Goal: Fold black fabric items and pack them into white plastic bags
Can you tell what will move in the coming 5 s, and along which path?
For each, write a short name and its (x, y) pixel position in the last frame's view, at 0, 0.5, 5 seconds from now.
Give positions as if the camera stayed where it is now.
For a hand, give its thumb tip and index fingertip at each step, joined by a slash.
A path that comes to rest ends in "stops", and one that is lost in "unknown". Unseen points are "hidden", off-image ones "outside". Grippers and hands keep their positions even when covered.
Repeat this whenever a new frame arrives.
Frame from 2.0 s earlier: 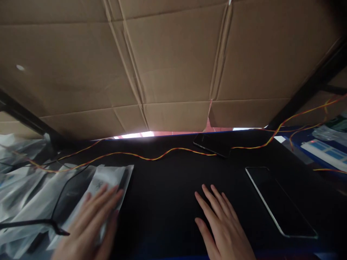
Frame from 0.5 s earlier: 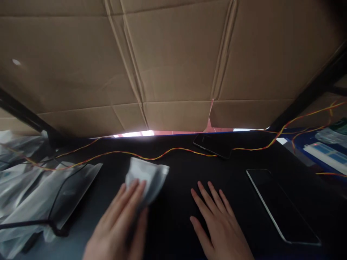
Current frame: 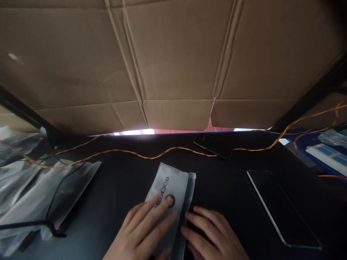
white plastic zip bag with logo: (168, 208) (169, 216) (99, 195)
left hand: (166, 234)/(178, 210) (181, 232)/(186, 205) unknown
right hand: (193, 234)/(179, 225) (204, 198)/(197, 187) (220, 209)/(223, 184)

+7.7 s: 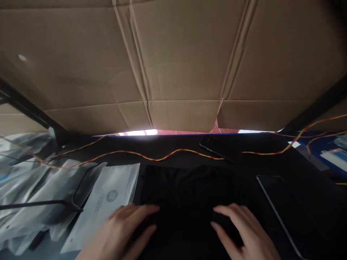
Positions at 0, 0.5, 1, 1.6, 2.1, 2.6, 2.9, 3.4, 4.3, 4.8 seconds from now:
black fabric item: (190, 209) (192, 207) (193, 216) (205, 220) (192, 217) (186, 214) (192, 215) (211, 216) (200, 213) (195, 212)
left hand: (148, 228)/(157, 210) (150, 173)/(162, 165) (142, 201)/(149, 202) (173, 229)/(185, 198) (195, 221)/(205, 199) (167, 214)/(174, 191) (157, 218)/(166, 193) (181, 234)/(188, 203) (190, 214)/(193, 189) (189, 223)/(193, 197)
right hand: (216, 223)/(211, 211) (224, 171)/(218, 162) (241, 201)/(232, 200) (250, 217)/(258, 205) (220, 213)/(213, 202) (201, 212)/(197, 189) (222, 205)/(229, 189) (241, 198)/(245, 196) (214, 211)/(200, 189) (202, 223)/(189, 199)

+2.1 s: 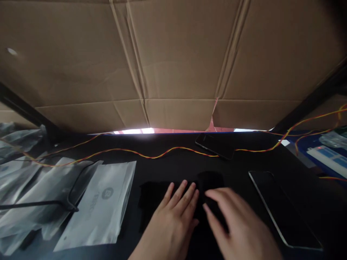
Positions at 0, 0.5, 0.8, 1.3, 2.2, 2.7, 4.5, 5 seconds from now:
white plastic zip bag with logo: (101, 204) (101, 204) (101, 204) (101, 204) (101, 204) (101, 204) (151, 202) (156, 206)
black fabric item: (187, 211) (182, 209) (187, 210) (205, 210) (195, 207) (190, 207) (194, 212) (209, 220)
left hand: (190, 216)/(199, 194) (162, 210)/(170, 187) (153, 214)/(161, 189) (176, 228)/(183, 198) (185, 209)/(188, 185) (184, 217)/(188, 192) (151, 203)/(155, 204) (162, 208)/(169, 210)
right hand: (213, 205)/(206, 196) (195, 206)/(192, 185) (215, 199)/(222, 184) (233, 191)/(237, 190) (208, 205)/(195, 184) (196, 217)/(185, 194) (186, 247)/(181, 212) (218, 240)/(212, 208)

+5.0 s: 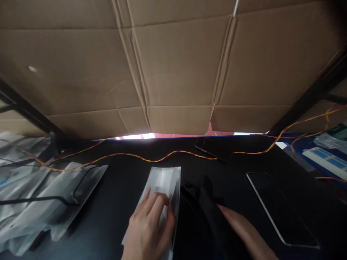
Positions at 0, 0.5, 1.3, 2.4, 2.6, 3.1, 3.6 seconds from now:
white plastic zip bag with logo: (158, 204) (157, 206) (159, 209) (162, 212) (164, 212) stops
black fabric item: (207, 217) (187, 222) (182, 214) hidden hidden hidden hidden
left hand: (164, 207)/(170, 209) (169, 209)/(175, 215) (166, 210)/(173, 202) (177, 252)/(183, 200) (179, 252)/(182, 197) (175, 231)/(175, 192) (175, 246)/(174, 196)
right hand: (216, 236)/(210, 205) (179, 226)/(171, 218) (170, 227)/(167, 207) (158, 254)/(151, 240) (156, 239)/(149, 207) (183, 233)/(172, 227) (193, 216)/(181, 196)

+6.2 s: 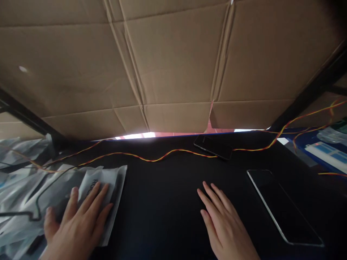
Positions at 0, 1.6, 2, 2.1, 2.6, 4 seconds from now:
white plastic zip bag with logo: (98, 202) (98, 195) (168, 204) (173, 206) (173, 214) (173, 215)
left hand: (104, 201)/(111, 184) (103, 201)/(104, 185) (159, 224)/(168, 203) (168, 218)/(174, 198) (184, 237)/(184, 207) (186, 209)/(192, 187)
right hand: (202, 211)/(197, 190) (194, 211)/(187, 188) (197, 211)/(185, 190) (199, 212)/(187, 189) (208, 206)/(199, 192) (194, 186)/(193, 192)

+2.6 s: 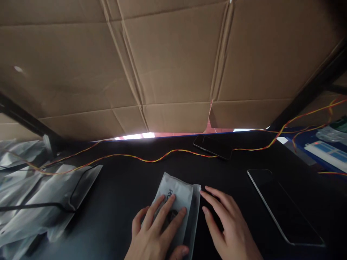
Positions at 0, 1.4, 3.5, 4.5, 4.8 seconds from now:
white plastic zip bag with logo: (173, 215) (173, 217) (172, 218) (91, 211) (96, 210)
left hand: (185, 239)/(185, 208) (187, 210)/(193, 188) (177, 223)/(182, 196) (100, 214)/(112, 194) (102, 224)/(116, 194)
right hand: (209, 207)/(200, 193) (195, 187)/(193, 193) (197, 227)/(191, 205) (204, 222)/(204, 200) (204, 213)/(196, 202)

